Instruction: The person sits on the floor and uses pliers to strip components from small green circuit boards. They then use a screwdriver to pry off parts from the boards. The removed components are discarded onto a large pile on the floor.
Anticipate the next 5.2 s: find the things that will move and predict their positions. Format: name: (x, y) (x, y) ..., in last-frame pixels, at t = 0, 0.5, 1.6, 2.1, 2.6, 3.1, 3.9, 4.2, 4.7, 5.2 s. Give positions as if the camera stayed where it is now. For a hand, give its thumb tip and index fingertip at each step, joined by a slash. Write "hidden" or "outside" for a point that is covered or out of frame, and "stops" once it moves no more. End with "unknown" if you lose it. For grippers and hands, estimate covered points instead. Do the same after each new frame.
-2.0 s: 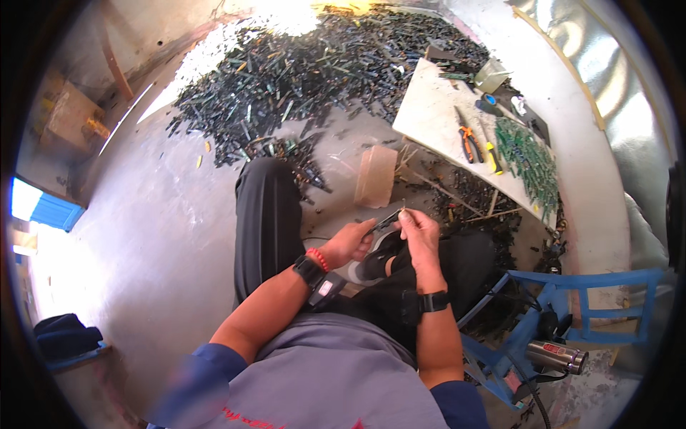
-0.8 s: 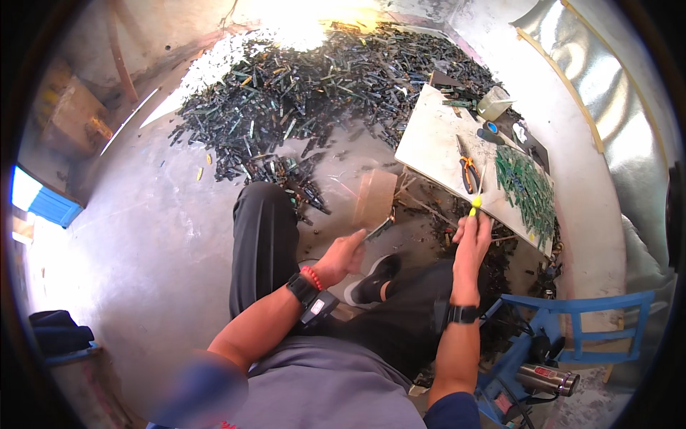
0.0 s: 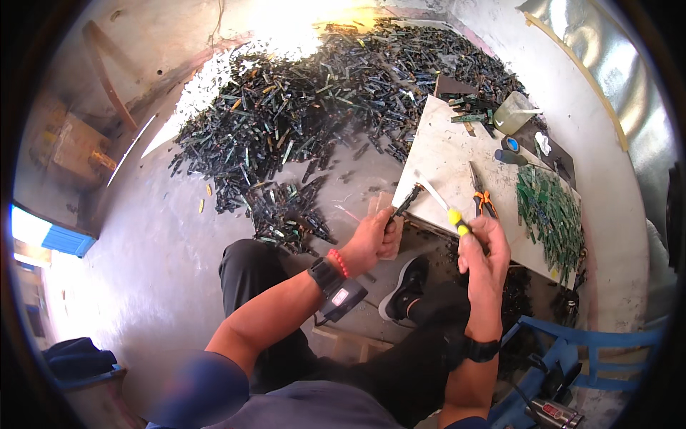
yellow and black screwdriver: (453, 216) (456, 237) (452, 234) (440, 232) (439, 216) (452, 204) (459, 216) (460, 215) (456, 219) (448, 221)
green circuit board strip with black casing: (404, 206) (424, 214) (420, 214) (418, 211) (418, 205) (420, 202) stops
left hand: (392, 206)/(386, 230) (407, 212)/(404, 233) (406, 219)/(402, 237) (399, 217)/(397, 236) (398, 206)/(393, 227) (399, 204)/(410, 216) (401, 199)/(387, 223) stops
right hand: (470, 236)/(474, 221) (478, 254)/(481, 249) (468, 248)/(471, 249) (448, 249)/(457, 245) (448, 225)/(453, 227) (471, 200)/(472, 206) (474, 217)/(471, 227) (474, 224)/(475, 218) (469, 226)/(471, 221) (460, 229)/(463, 226)

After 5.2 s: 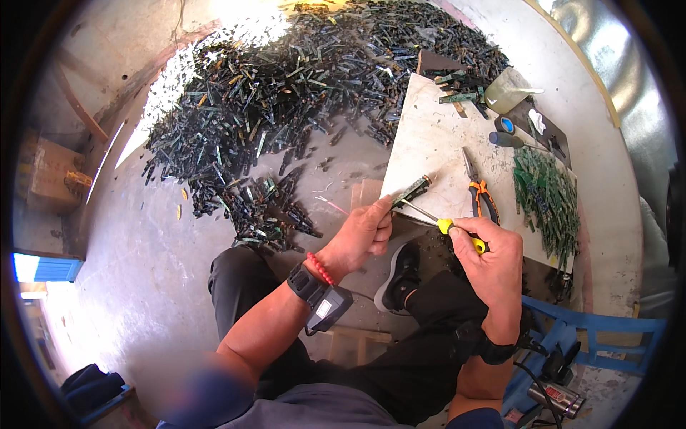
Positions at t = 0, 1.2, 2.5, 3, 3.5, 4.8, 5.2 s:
yellow and black screwdriver: (444, 225) (439, 224) (457, 193) (415, 184) (435, 197) (575, 269) (481, 228)
green circuit board strip with black casing: (409, 193) (397, 190) (399, 191) (402, 216) (418, 221) (416, 196) (411, 196)
left hand: (386, 194)/(375, 222) (377, 190)/(365, 221) (377, 190)/(374, 226) (390, 207)/(388, 240) (406, 216)/(406, 252) (392, 204)/(385, 233) (388, 203)/(380, 233)
right hand: (457, 230)/(460, 225) (454, 227)/(453, 227) (458, 204)/(455, 202) (410, 198)/(428, 202) (430, 215)/(451, 214) (567, 266)/(563, 271) (497, 234)/(485, 240)

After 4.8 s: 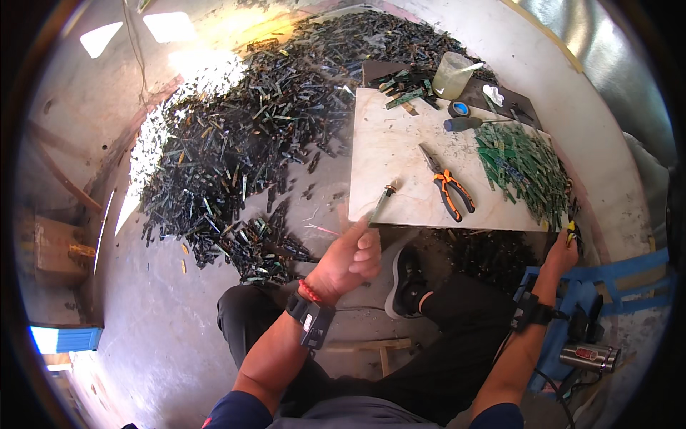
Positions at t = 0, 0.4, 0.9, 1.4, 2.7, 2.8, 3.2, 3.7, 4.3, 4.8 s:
yellow and black screwdriver: (571, 225) (454, 216) (427, 223) (428, 224) (415, 223) (412, 225) (423, 217) (470, 169) stops
green circuit board strip with black casing: (382, 204) (377, 205) (378, 205) (379, 206) (376, 205) (376, 204) (380, 205) (385, 208) (383, 210) (392, 228)
left hand: (362, 217)/(361, 246) (358, 217)/(357, 247) (360, 216)/(362, 245) (362, 217)/(365, 247) (366, 220)/(370, 252) (366, 220)/(371, 251) (368, 221)/(368, 251) (368, 221)/(364, 251) (366, 221)/(366, 251) (373, 222)/(373, 251)
right hand: (562, 225)/(561, 231) (470, 217)/(462, 226) (436, 230)/(440, 221) (436, 232)/(441, 224) (423, 232)/(420, 217) (419, 234)/(417, 216) (435, 222)/(430, 213) (475, 178)/(479, 164) (396, 198)/(395, 186) (412, 214)/(410, 210)

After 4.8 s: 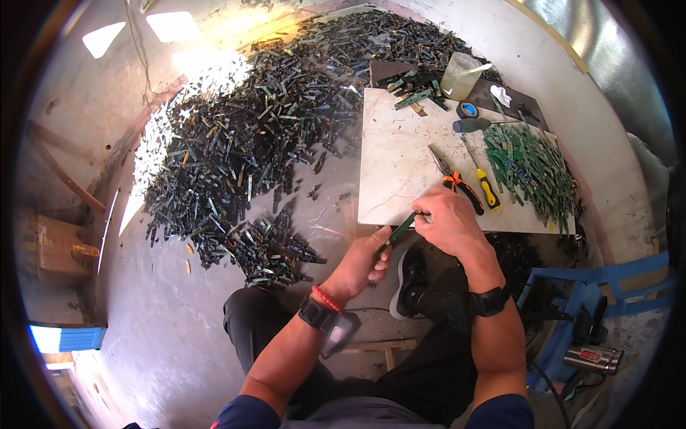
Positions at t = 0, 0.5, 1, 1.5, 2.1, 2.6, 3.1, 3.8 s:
green circuit board strip with black casing: (402, 230) (404, 231) (394, 219) stops
orange and black pliers: (452, 179) (452, 179) (452, 179) (449, 188) (475, 192) (452, 221) (440, 224) (439, 221)
left hand: (382, 223)/(383, 252) (397, 236)/(394, 271) (384, 228)/(388, 261) stops
right hand: (422, 215)/(420, 211) (416, 220)/(415, 215) (455, 210)/(472, 184) (461, 207)/(458, 210) (463, 242)/(446, 197) (463, 254)/(469, 213) (459, 254)/(464, 210) (459, 246)/(463, 208)

